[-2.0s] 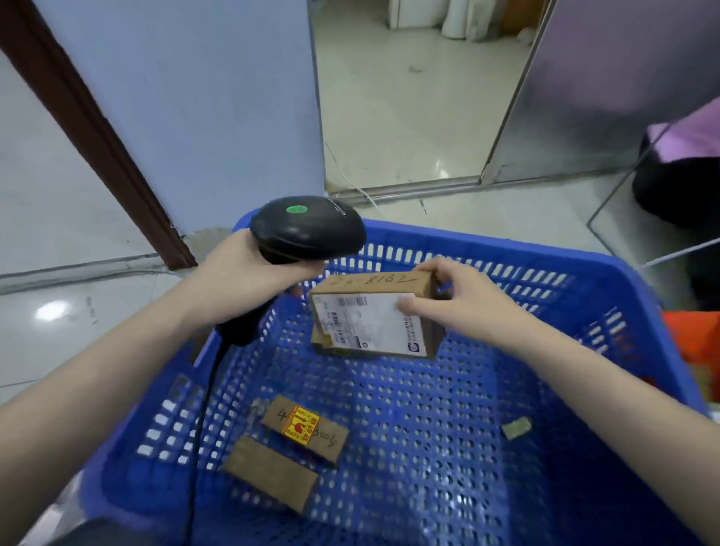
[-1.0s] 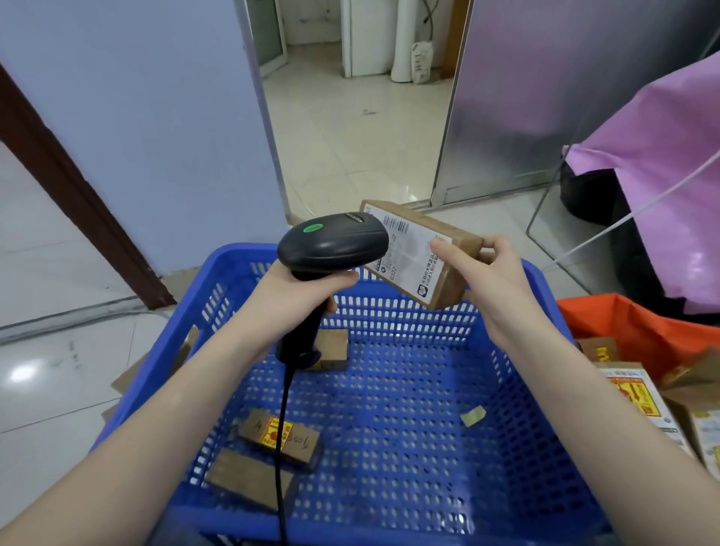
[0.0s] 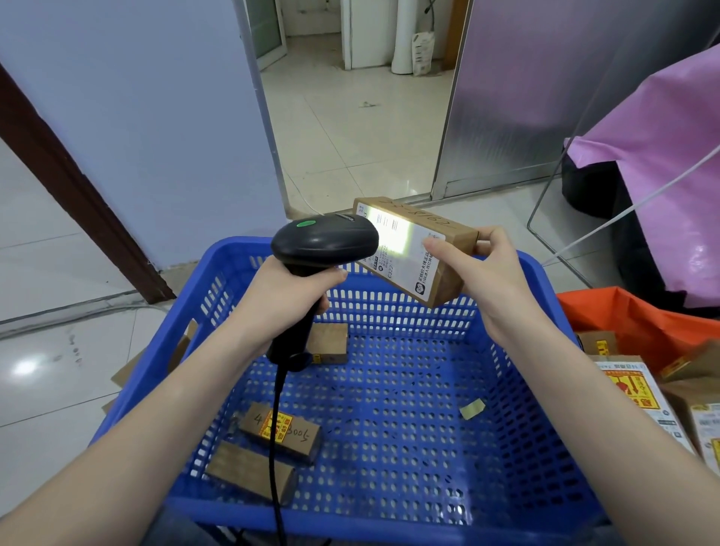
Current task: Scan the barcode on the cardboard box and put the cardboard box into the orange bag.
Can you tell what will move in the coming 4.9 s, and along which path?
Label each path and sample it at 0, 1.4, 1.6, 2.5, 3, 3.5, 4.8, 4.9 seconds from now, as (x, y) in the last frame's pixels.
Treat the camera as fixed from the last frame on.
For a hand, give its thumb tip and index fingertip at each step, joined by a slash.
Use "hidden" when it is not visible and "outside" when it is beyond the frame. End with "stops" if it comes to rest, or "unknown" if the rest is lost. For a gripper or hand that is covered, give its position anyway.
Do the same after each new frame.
left hand: (342, 269)/(337, 279) (425, 282)/(418, 276) (536, 304)/(528, 304) outside outside (471, 282)/(454, 285) (290, 341)/(287, 341) (296, 343)/(291, 344)
right hand: (431, 236)/(457, 230) (583, 211)/(613, 199) outside outside outside (595, 281)/(643, 201) (332, 361)/(317, 317) (332, 365)/(319, 321)

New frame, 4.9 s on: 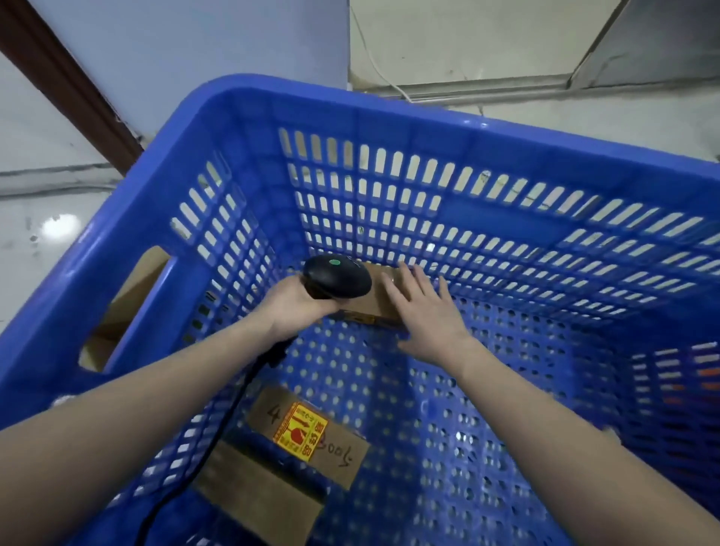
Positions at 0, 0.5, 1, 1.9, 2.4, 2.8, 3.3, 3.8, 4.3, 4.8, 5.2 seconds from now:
cardboard box with white label and yellow fragile stickers: (371, 298) (374, 308) (541, 266) hidden hidden outside outside hidden outside outside hidden
left hand: (346, 302)/(335, 299) (357, 310)/(353, 306) (450, 246)/(417, 246) unknown
right hand: (394, 338)/(383, 265) (381, 341)/(390, 267) (542, 301)/(565, 208) unknown

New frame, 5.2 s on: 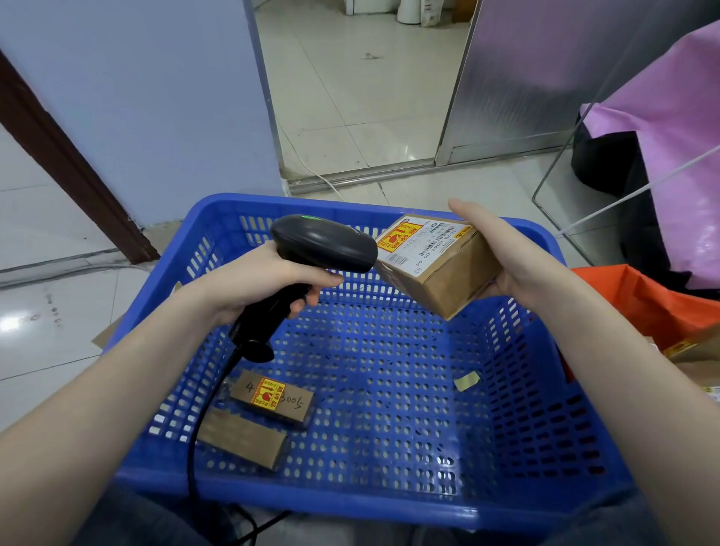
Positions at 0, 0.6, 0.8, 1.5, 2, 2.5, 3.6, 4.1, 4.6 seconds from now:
cardboard box with white label and yellow fragile stickers: (435, 266) (437, 269) (436, 268) (664, 235) outside (706, 414) stops
cardboard box with fragile stickers, marked 4-3005: (271, 396) (271, 396) (271, 396) (271, 396) (271, 396) (271, 396) (271, 396) (274, 400) (306, 335)
left hand: (345, 283)/(338, 287) (344, 295)/(323, 300) (345, 291)/(327, 297) (485, 281)/(487, 264) (685, 356)/(675, 345) (647, 322)/(616, 306) (245, 312)/(252, 325) (266, 319)/(275, 322) (270, 270)/(280, 271)
right hand: (447, 201)/(440, 228) (436, 209)/(438, 228) (434, 213)/(435, 229) (710, 247)/outside outside outside (264, 385)/(282, 346) (270, 418)/(274, 377) (300, 336)/(311, 308)

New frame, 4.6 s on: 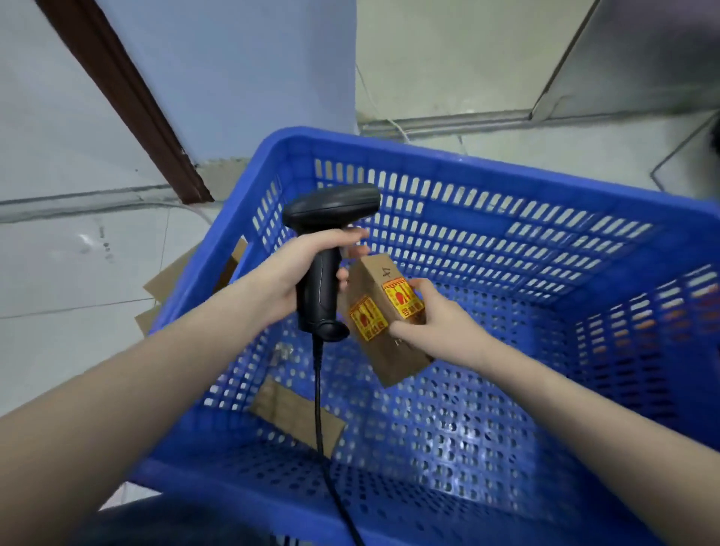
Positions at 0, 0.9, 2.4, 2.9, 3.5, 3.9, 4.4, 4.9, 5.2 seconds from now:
cardboard box with fragile stickers, marked 4-3005: (386, 319) (638, 196) (638, 226) (643, 225) (655, 223) (656, 224) (668, 222) outside outside
left hand: (363, 237)/(372, 238) (654, 169)/(640, 145) (573, 220)/(537, 234) (537, 221)/(522, 240) (553, 218)/(518, 243) (529, 219)/(506, 242) (516, 227)/(501, 241) (591, 197)/(567, 206) outside
right hand: (385, 322)/(396, 287) (686, 246)/(662, 205) (615, 246)/(629, 198) (615, 245)/(632, 196) (615, 246)/(633, 198) (614, 244)/(631, 196) (610, 248)/(642, 196) (708, 216)/outside outside

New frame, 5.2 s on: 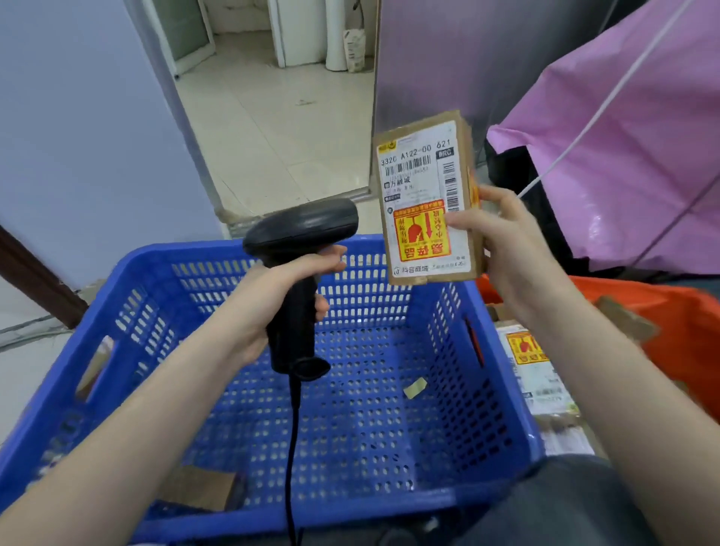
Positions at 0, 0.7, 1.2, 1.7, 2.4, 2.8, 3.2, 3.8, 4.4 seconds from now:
cardboard box with fragile stickers, marked 4-3005: (429, 199) outside (714, 416) outside hidden hidden hidden hidden hidden
plain cardboard box with white label: (197, 487) (197, 487) (197, 487) (197, 487) (197, 487) (197, 487) (197, 487) (178, 482) (208, 418)
left hand: (343, 261)/(349, 253) outside/(717, 340) (675, 334)/(663, 333) (574, 262)/(569, 257) (164, 335)/(180, 321) (138, 391)/(163, 391) (159, 363)/(174, 366) (183, 377)/(193, 380) (188, 368)/(188, 372)
right hand: (440, 218)/(458, 192) outside (716, 409)/outside (663, 301)/(713, 237) (238, 314)/(263, 249) (183, 396)/(201, 341) (180, 438)/(196, 386) (189, 517)/(193, 452) (218, 432)/(228, 397)

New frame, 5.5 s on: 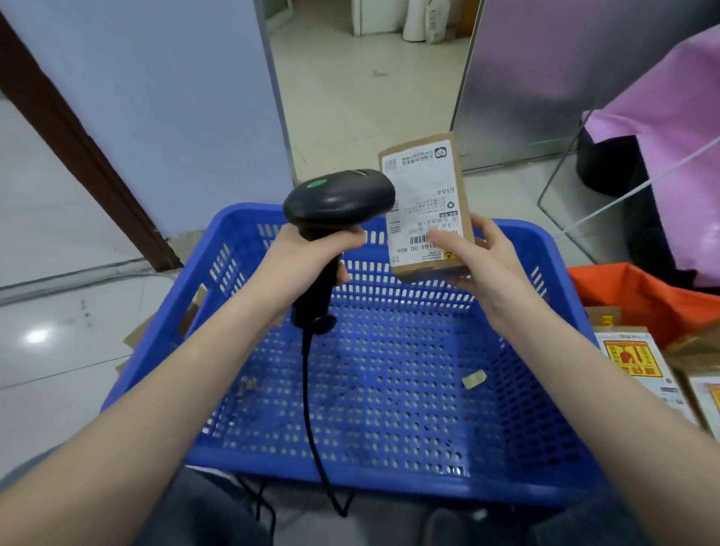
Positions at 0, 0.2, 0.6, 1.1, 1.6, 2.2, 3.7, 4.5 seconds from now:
plain cardboard box with white label: (426, 208) (422, 204) (417, 210) (420, 212) (404, 220) (402, 219) (411, 216) outside
left hand: (367, 241)/(363, 237) (352, 249)/(345, 259) (331, 253)/(320, 250) (315, 253)/(304, 249) (315, 253)/(295, 251) (314, 260)/(310, 256) (325, 253)/(308, 260) (563, 249)/(547, 264)
right hand: (426, 233)/(448, 213) (427, 222)/(448, 199) (429, 219)/(445, 199) (431, 220)/(447, 200) (416, 228)/(427, 208) (416, 228)/(427, 207) (420, 227)/(436, 202) outside

